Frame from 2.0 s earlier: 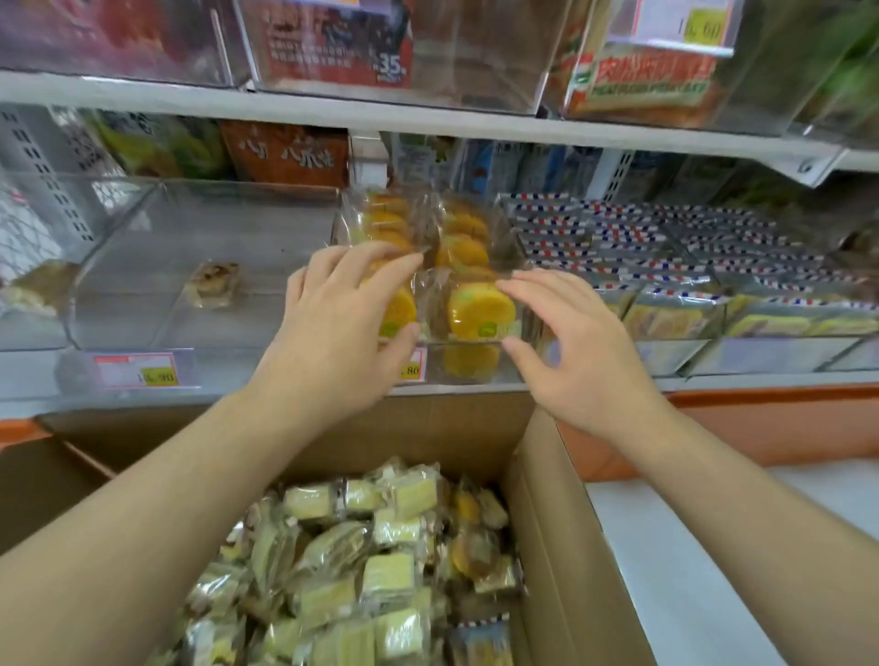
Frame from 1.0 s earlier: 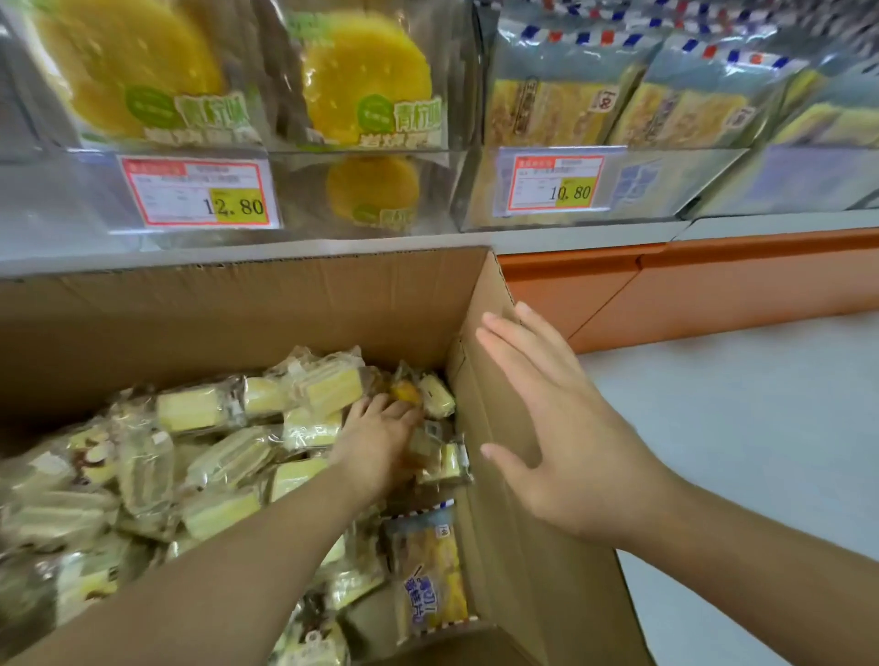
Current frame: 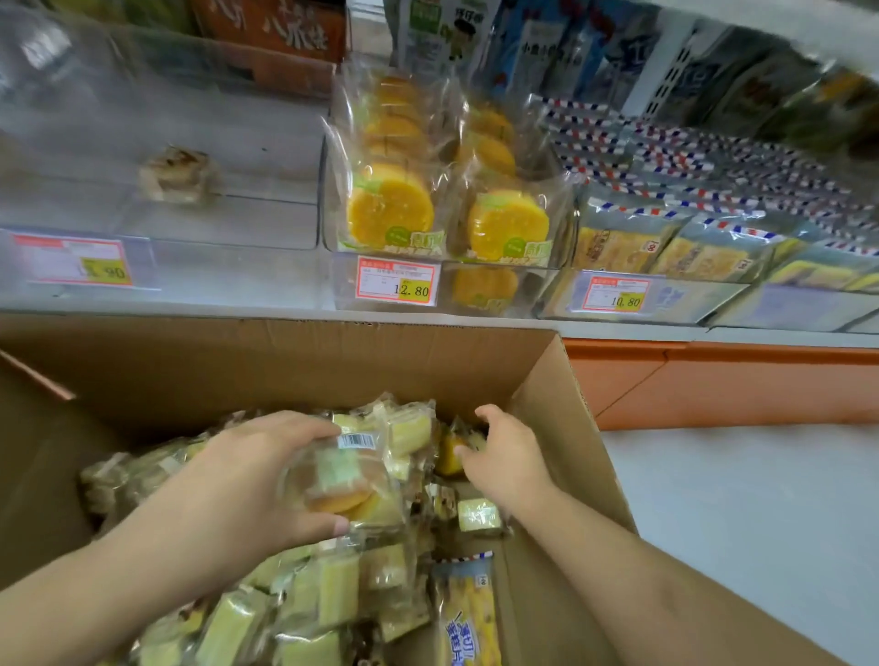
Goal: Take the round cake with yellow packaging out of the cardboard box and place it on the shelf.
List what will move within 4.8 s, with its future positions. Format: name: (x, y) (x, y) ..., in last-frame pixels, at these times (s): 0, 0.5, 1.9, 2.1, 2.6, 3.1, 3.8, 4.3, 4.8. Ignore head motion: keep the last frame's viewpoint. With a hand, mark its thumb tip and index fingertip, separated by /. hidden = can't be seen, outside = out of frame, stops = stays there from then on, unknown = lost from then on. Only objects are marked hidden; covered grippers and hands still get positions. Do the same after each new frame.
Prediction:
round yellow cake in clear wrapper: (341, 481) (318, 441) (278, 316) (273, 311) (278, 273) (356, 279) (331, 113) (318, 185) (313, 125)
round yellow cake in clear wrapper: (453, 453) (454, 456) (420, 328) (410, 320) (513, 281) (497, 294) (558, 108) (506, 94) (503, 83)
left hand: (362, 529)/(356, 419) (344, 482)/(332, 396) (353, 342)/(344, 320) (351, 347)/(343, 315) (347, 337)/(323, 273) (385, 328)/(362, 265) (317, 75)/(300, 110) (294, 202)/(268, 166) (295, 96)/(285, 123)
right hand: (458, 446)/(476, 405) (451, 455)/(459, 443) (480, 289)/(470, 262) (470, 288)/(462, 240) (550, 281)/(581, 247) (559, 246)/(553, 233) (595, 82)/(615, 71) (533, 51)/(548, 45) (508, 78)/(524, 30)

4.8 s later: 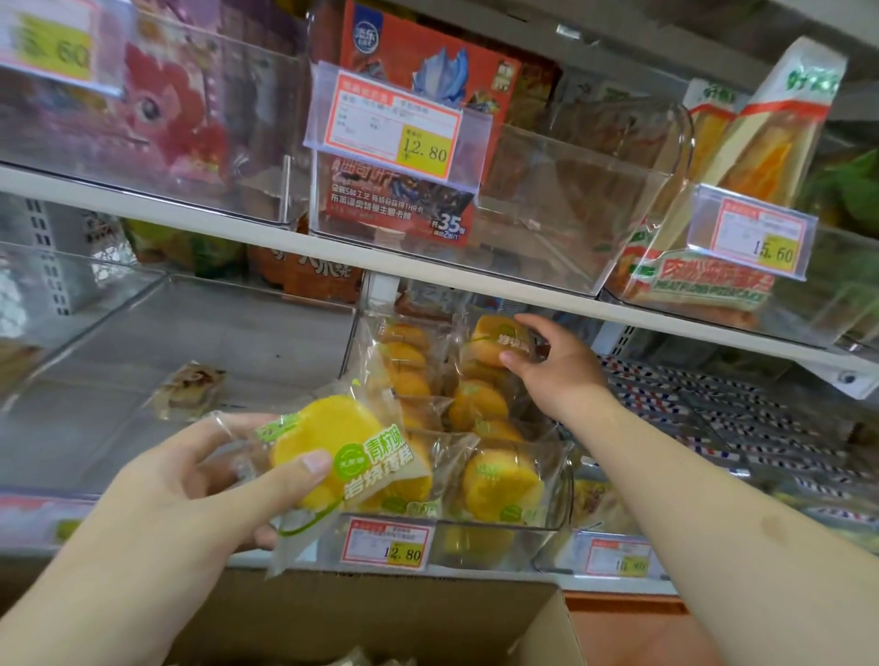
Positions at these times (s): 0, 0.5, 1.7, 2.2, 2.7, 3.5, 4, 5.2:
round yellow cake in clear wrapper: (330, 450) (332, 449) (403, 313) (417, 325) (421, 322) (401, 321) stops
left hand: (320, 495)/(303, 440) (311, 477)/(305, 429) (408, 336)/(406, 269) (411, 321)/(427, 293) (421, 322)/(432, 287) (393, 360)/(404, 301) outside outside
right hand: (502, 346)/(514, 309) (503, 371)/(516, 314) (482, 347)/(490, 302) (480, 350)/(476, 305) (476, 348)/(479, 299) (484, 388)/(492, 319) outside outside

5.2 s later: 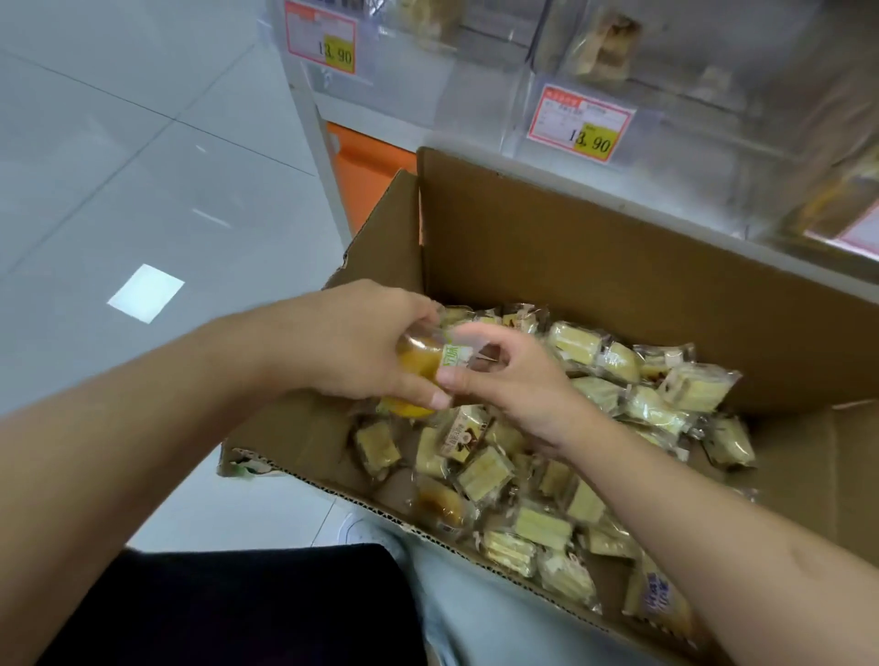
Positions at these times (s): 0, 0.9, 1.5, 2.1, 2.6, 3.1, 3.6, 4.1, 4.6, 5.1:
round yellow cake in clear wrapper: (419, 371) (422, 377) (508, 303) outside outside outside outside outside outside outside
round yellow cake in clear wrapper: (442, 505) (441, 508) (606, 377) outside hidden hidden outside outside outside outside
left hand: (447, 402)/(445, 325) (440, 395)/(444, 329) (522, 332)/(505, 255) outside outside outside unknown
right hand: (432, 380)/(439, 341) (450, 507)/(453, 493) (642, 411)/(639, 357) outside unknown

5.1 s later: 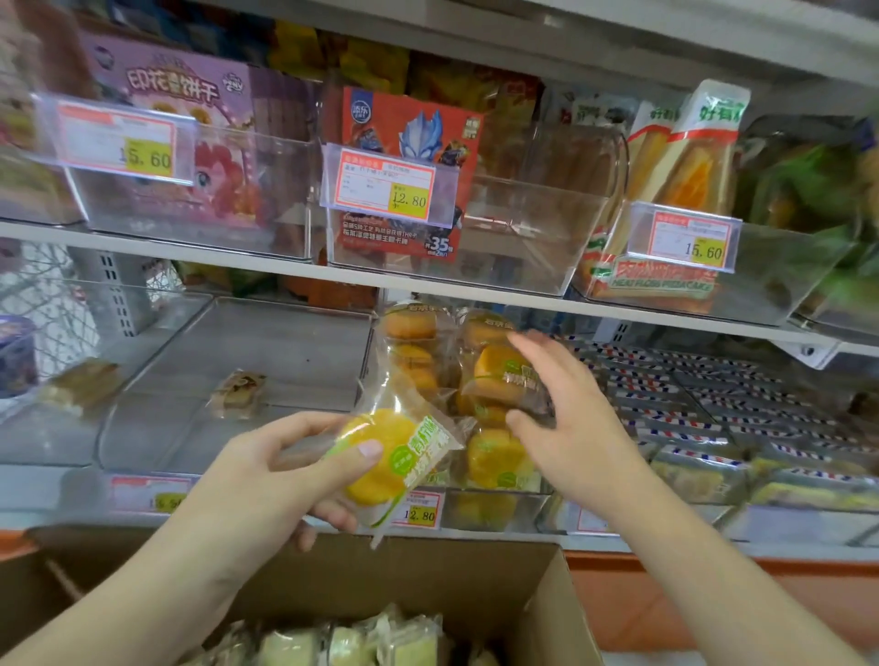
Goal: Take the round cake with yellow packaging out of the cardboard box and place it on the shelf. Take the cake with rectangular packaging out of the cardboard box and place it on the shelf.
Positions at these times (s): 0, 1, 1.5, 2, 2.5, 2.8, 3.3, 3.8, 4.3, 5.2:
round yellow cake in clear wrapper: (383, 453) (408, 365) (425, 357) (426, 356) (414, 362) stops
small rectangular wrapped pale cake: (416, 643) (416, 643) (416, 643) (416, 643) (416, 643) (412, 649) (404, 661) outside (263, 644) (254, 576)
small rectangular wrapped pale cake: hidden hidden hidden hidden hidden outside outside outside outside (83, 571)
left hand: (396, 444)/(363, 421) (423, 394)/(410, 319) (421, 365)/(455, 314) (464, 376)/(467, 320) outside/(351, 640) outside outside/(251, 653) outside/(236, 653) outside/(113, 644) (65, 610)/(112, 517)
right hand: (502, 412)/(508, 325) (509, 417)/(526, 348) (509, 403)/(517, 353) (507, 409)/(515, 355) (445, 631)/(452, 621) outside outside/(399, 607) outside/(387, 657) outside/(199, 653) (205, 608)/(257, 552)

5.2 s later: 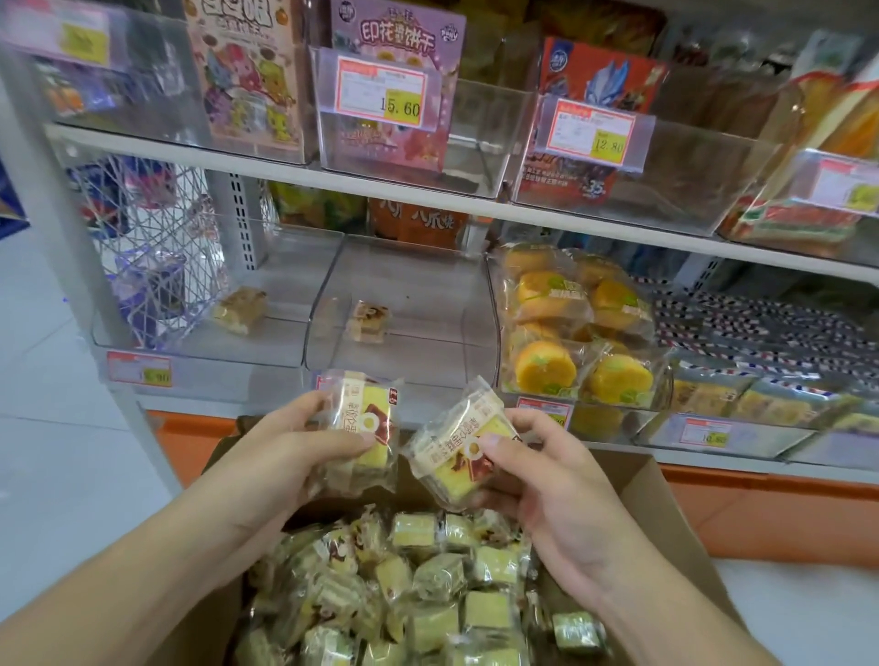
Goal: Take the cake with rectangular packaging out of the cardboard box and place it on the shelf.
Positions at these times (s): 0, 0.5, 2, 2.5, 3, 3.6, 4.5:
small rectangular wrapped pale cake: (461, 448) (448, 445) (430, 336) hidden hidden hidden (447, 326)
small rectangular wrapped pale cake: (360, 431) (365, 441) (287, 362) (317, 345) (396, 319) (409, 325) (399, 320)
left hand: (369, 451)/(363, 398) (415, 484)/(387, 432) (313, 357)/(291, 341) (316, 352)/(302, 326) (317, 347)/(300, 283) (319, 356)/(303, 286) (317, 360)/(303, 290)
right hand: (487, 450)/(482, 426) (454, 419)/(463, 391) (425, 336)/(423, 325) (312, 381)/(294, 303) (383, 341)/(390, 295) (392, 344)/(399, 314) (364, 337)/(359, 300)

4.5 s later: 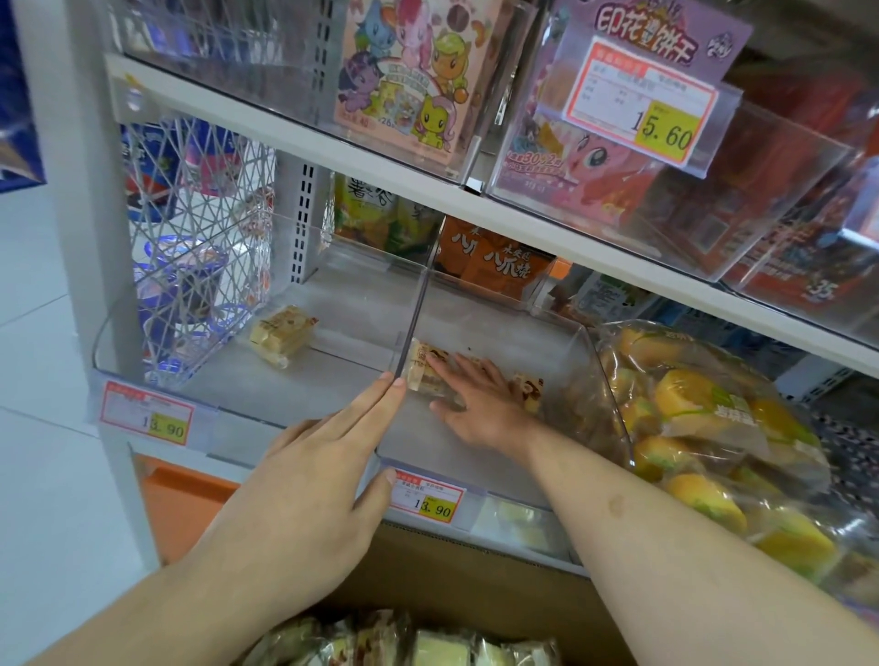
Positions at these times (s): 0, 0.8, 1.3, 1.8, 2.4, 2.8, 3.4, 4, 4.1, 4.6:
small rectangular wrapped pale cake: hidden hidden outside outside outside outside (582, 529) (547, 446) (547, 445) (573, 455)
small rectangular wrapped pale cake: outside outside outside outside outside outside (738, 615) (828, 570) (817, 569) (710, 591)
left hand: (406, 455)/(411, 354) (404, 476)/(407, 368) outside outside outside outside/(568, 577) (590, 613)/(581, 478) (562, 479)/(531, 422) (566, 482)/(532, 415) (669, 613)/(631, 464)
right hand: (429, 399)/(430, 351) (454, 405)/(468, 347) outside outside outside outside (674, 661)/(720, 550) (749, 637)/(796, 524) (740, 635)/(784, 521) (668, 652)/(679, 503)

